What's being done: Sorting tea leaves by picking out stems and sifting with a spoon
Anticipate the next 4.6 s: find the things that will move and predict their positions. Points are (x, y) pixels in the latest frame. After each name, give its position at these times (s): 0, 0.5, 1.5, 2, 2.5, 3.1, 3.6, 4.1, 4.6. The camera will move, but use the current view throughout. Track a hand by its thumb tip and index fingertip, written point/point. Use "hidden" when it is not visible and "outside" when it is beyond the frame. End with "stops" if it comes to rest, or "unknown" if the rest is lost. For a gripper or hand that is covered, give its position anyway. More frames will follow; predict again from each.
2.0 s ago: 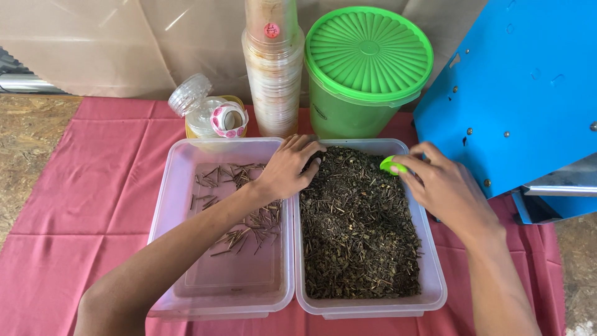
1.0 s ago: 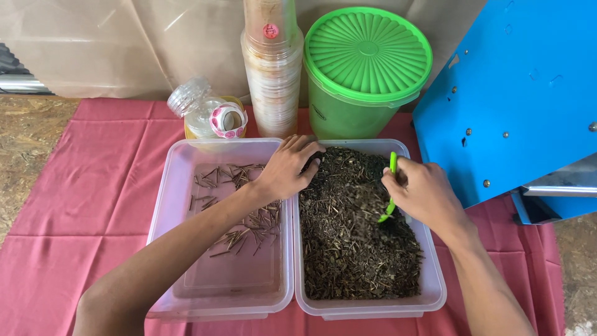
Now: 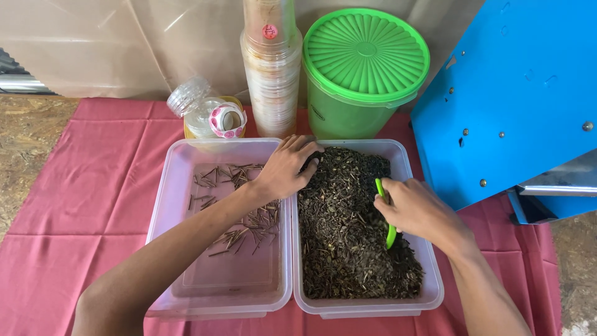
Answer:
green plastic spoon: (388, 220) (377, 183) (347, 163) (334, 186) (386, 160) (376, 190) (374, 187) (381, 169) (378, 145)
left hand: (317, 163)/(320, 153) (317, 163)/(321, 153) (306, 151)/(311, 112) (302, 144)/(306, 111) (318, 161)/(327, 146) (323, 185)/(328, 181) (329, 185)/(330, 185) (327, 179)/(332, 177) (325, 176)/(337, 175)
right hand: (381, 199)/(381, 193) (381, 165)/(381, 172) (363, 179)/(351, 172) (367, 191)/(343, 191) (418, 167)/(405, 156) (393, 188)/(392, 193) (388, 185)/(381, 192) (406, 170)/(395, 171) (403, 162)/(395, 153)

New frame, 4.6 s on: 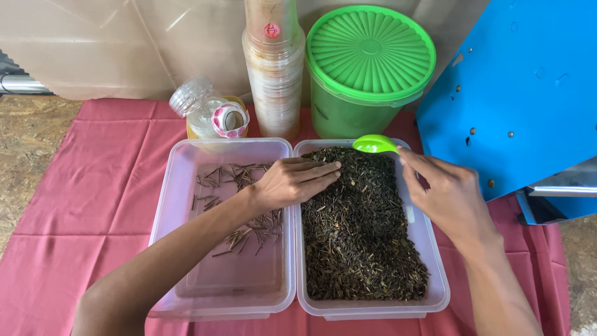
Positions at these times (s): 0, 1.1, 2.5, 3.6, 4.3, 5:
green plastic spoon: (381, 145) (380, 157) (336, 170) (361, 175) (388, 208) (370, 160)
left hand: (327, 176)/(339, 175) (316, 184)/(325, 175) (300, 163)/(320, 147) (305, 169)/(319, 151) (324, 169)/(328, 167) (321, 164)/(322, 166)
right hand: (407, 162)/(399, 152) (400, 167)/(393, 160) (369, 189)/(350, 177) (394, 183)/(378, 169) (407, 199)/(407, 205) (396, 166)/(385, 164)

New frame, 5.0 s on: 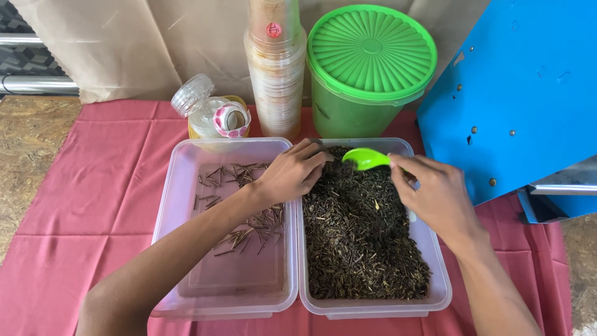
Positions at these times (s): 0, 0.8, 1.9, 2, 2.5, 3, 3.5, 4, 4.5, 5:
green plastic spoon: (372, 160) (384, 181) (372, 168) (371, 167) (367, 170) (376, 162) (382, 173) (383, 161) (357, 157) (361, 163)
left hand: (323, 164)/(323, 165) (326, 174)/(333, 168) (331, 175)/(335, 171) (332, 176)/(335, 172) (335, 177)/(334, 176) (330, 172)/(327, 175) (331, 171)/(331, 172) (327, 165)/(331, 165) (322, 158)/(325, 158) (332, 169)/(336, 167)
right hand: (398, 165)/(386, 163) (392, 184)/(384, 180) (382, 166)/(379, 171) (381, 165)/(377, 172) (379, 170)/(373, 176) (394, 163)/(385, 167) (394, 158)/(396, 173) (404, 163)/(394, 165) (375, 165)/(368, 158) (386, 166)/(377, 163)

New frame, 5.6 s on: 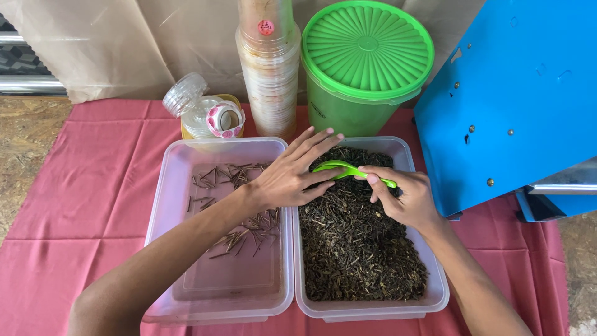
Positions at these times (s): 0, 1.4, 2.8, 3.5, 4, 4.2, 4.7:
green plastic spoon: (348, 170) (359, 176) (373, 172) (388, 155) (371, 161) (371, 163) (367, 160)
left hand: (337, 179)/(343, 172) (334, 185)/(343, 184) (330, 178)/(340, 177) (330, 174)/(325, 171) (326, 173)/(332, 173) (324, 175)/(328, 177) (316, 171)/(328, 166)
right hand: (375, 177)/(362, 170) (382, 165)/(373, 175) (401, 152)/(389, 161) (390, 149)/(395, 161) (383, 169)/(379, 176) (390, 168)/(381, 178) (383, 161)/(380, 159)

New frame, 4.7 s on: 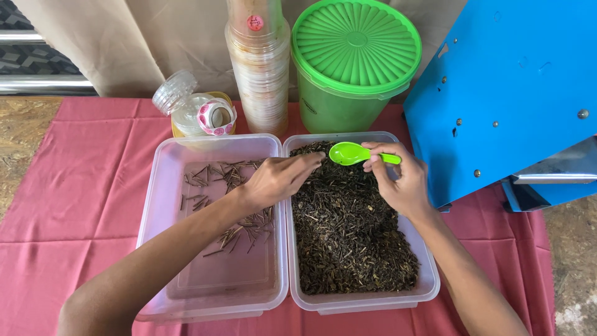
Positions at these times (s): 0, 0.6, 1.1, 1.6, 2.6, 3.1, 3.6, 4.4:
green plastic spoon: (358, 155) (358, 172) (322, 236) (318, 234) (359, 188) (323, 189) (365, 178) (414, 190)
left hand: (308, 167)/(320, 162) (303, 142)/(307, 136) (308, 144)/(310, 139) (323, 167)/(325, 163) (305, 158)/(319, 153) (305, 148)/(311, 146) (316, 158)/(318, 155) (320, 160)/(326, 157)
right hand: (374, 156)/(371, 154) (374, 156)/(368, 159) (333, 234)/(322, 223) (325, 239)/(344, 231) (369, 192)/(381, 197) (341, 201)/(337, 200) (383, 184)/(382, 185) (434, 202)/(429, 183)

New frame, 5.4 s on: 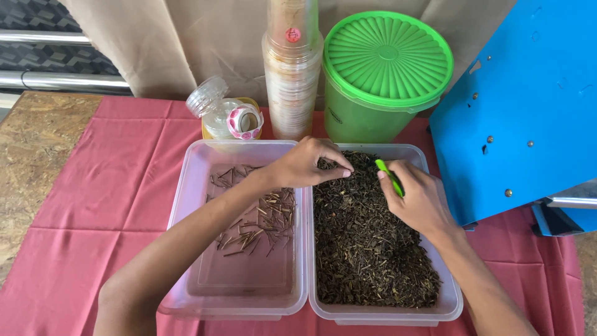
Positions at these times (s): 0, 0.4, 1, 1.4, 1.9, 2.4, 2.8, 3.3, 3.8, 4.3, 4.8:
green plastic spoon: (387, 175) (398, 168) (410, 168) (401, 169) (389, 171) (379, 170) (330, 167) (359, 168) (407, 174) (352, 191) (406, 167)
thin brown tea stem: (353, 174) (309, 172) hidden hidden hidden hidden hidden hidden hidden hidden hidden
left hand: (349, 174)/(355, 171) (304, 174)/(312, 174) (291, 176)/(301, 169) (296, 153)/(295, 150) (293, 157)/(296, 152) (320, 146)/(321, 145) (317, 152)/(318, 148) (320, 150)/(319, 145) (316, 151)/(319, 142) (316, 151)/(320, 140) (332, 152)/(337, 140)
right hand: (382, 175)/(381, 172) (395, 168)/(394, 164) (423, 165)/(435, 159) (417, 167)/(427, 163) (403, 169)/(413, 168) (409, 176)/(392, 166) (357, 165)/(331, 159) (387, 169)/(365, 161) (431, 187)/(410, 162) (373, 203)/(350, 184) (431, 177)/(417, 156)

